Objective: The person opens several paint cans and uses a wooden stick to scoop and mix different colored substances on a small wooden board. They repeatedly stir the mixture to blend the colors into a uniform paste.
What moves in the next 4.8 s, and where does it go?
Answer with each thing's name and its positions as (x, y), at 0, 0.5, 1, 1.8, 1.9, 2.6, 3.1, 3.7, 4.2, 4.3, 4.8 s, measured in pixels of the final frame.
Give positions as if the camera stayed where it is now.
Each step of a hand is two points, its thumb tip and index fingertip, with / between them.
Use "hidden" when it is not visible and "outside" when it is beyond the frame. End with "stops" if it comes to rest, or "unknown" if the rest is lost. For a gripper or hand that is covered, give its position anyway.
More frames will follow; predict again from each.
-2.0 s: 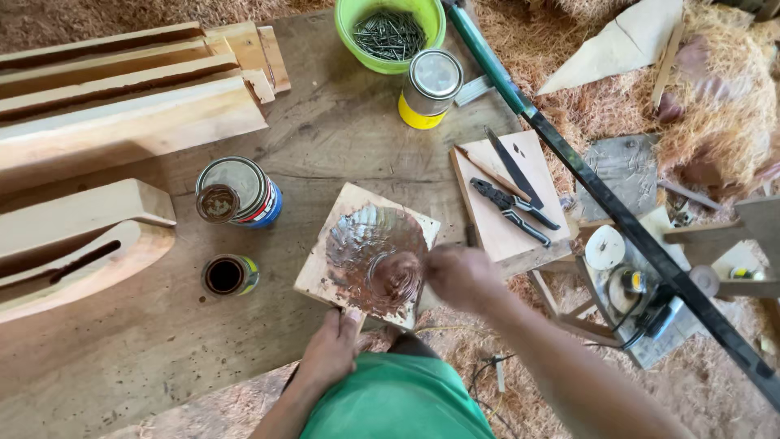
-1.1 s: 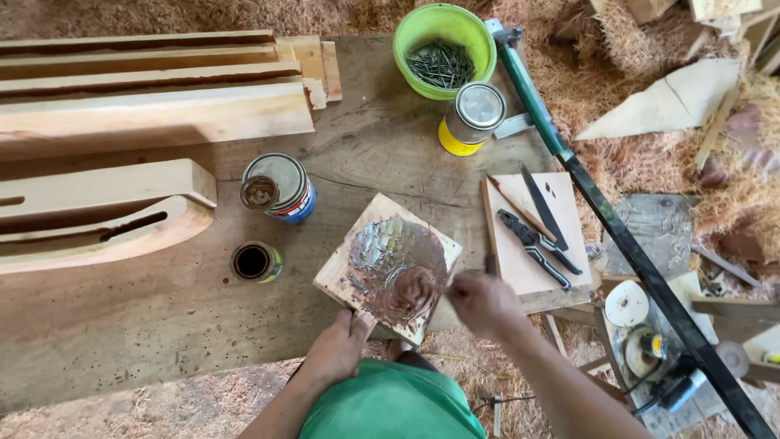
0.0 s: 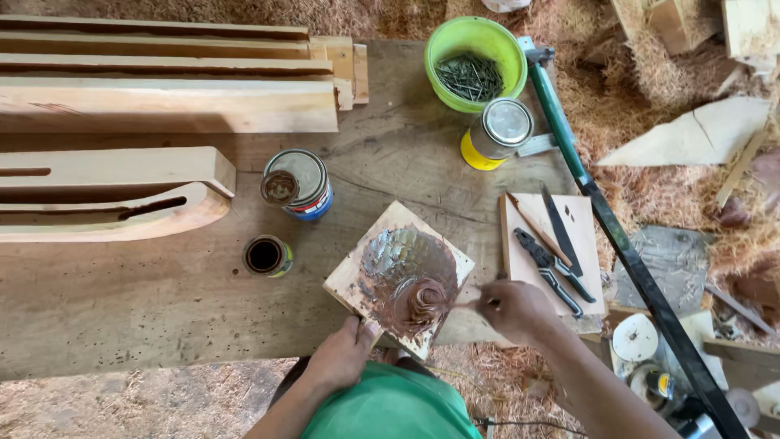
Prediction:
wooden stirring stick: (461, 305) (449, 312) (468, 293) (458, 290) (455, 285) (449, 322) (441, 317) (457, 284) (453, 300) (446, 306) (437, 315)
left hand: (372, 322)/(361, 331) (370, 325)/(361, 332) (370, 324)/(360, 337) (372, 322)/(362, 330) (372, 323)/(360, 323) (376, 317)/(369, 322) (378, 319)/(370, 329) (375, 323)/(367, 327) (376, 318)/(368, 326) (379, 318)/(373, 327) (391, 339)/(376, 330)
right hand: (461, 309)/(469, 312) (456, 313)/(471, 316) (475, 300)/(484, 300) (469, 300)/(475, 300) (467, 285)/(472, 284) (460, 332)/(463, 343) (450, 326)/(452, 344) (478, 297)/(475, 287) (474, 318)/(464, 309) (470, 328)/(460, 313) (452, 341)/(449, 320)

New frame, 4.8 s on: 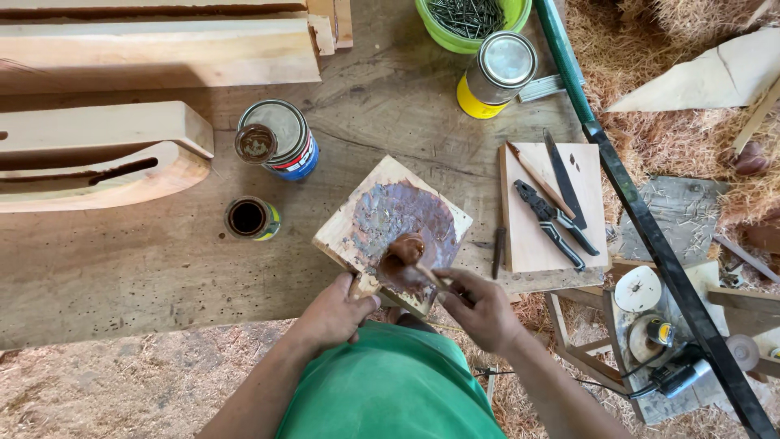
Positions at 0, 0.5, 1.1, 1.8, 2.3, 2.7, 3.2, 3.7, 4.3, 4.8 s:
wooden stirring stick: (428, 274) (447, 240) (441, 253) (448, 264) (432, 265) (451, 273) (436, 272) (446, 267) (424, 287) (421, 284)
left hand: (380, 299)/(366, 290) (379, 302)/(363, 296) (394, 280)/(376, 286) (375, 308)/(362, 295) (374, 305)/(362, 291) (373, 304)/(358, 291) (373, 303)/(359, 292) (372, 304)/(358, 287) (380, 298)/(359, 287) (374, 297)/(357, 288)
right hand: (444, 300)/(440, 280) (469, 251)/(463, 238) (456, 268)/(450, 253) (472, 286)/(470, 275) (452, 275)/(450, 267) (455, 283)/(456, 279) (453, 273)/(452, 278) (459, 275)/(465, 271) (443, 308)/(439, 299) (445, 306)/(437, 294)

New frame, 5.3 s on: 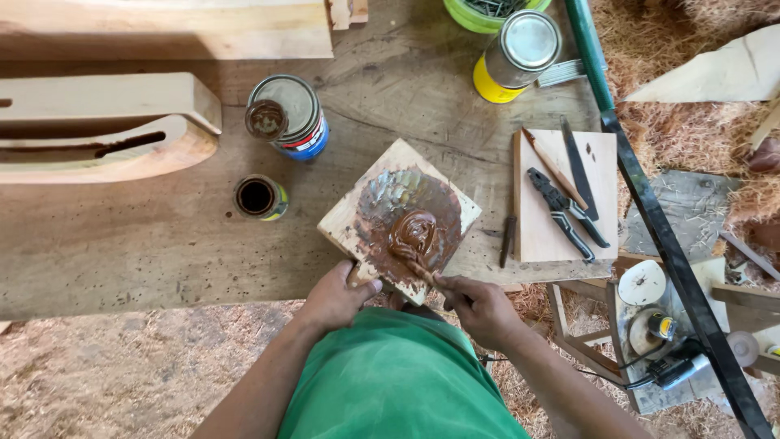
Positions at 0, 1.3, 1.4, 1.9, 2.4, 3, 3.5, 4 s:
wooden stirring stick: (423, 273) (459, 250) (462, 250) (448, 265) (442, 269) (425, 262) stops
small round metal can lid: (266, 119) (266, 119) (266, 119) (266, 119) (257, 129) (220, 188) (227, 195) (234, 196)
left hand: (378, 286)/(362, 275) (360, 287)/(340, 256) (341, 289)/(329, 266) (290, 167)/(236, 83) (278, 159)/(280, 97) (248, 215)/(220, 195) (248, 221)/(235, 201) (253, 214)/(248, 189)
right hand: (445, 295)/(436, 279) (479, 276)/(473, 264) (476, 276)/(473, 263) (459, 292)/(461, 281) (448, 300)/(452, 291) (432, 279)/(436, 271) stops

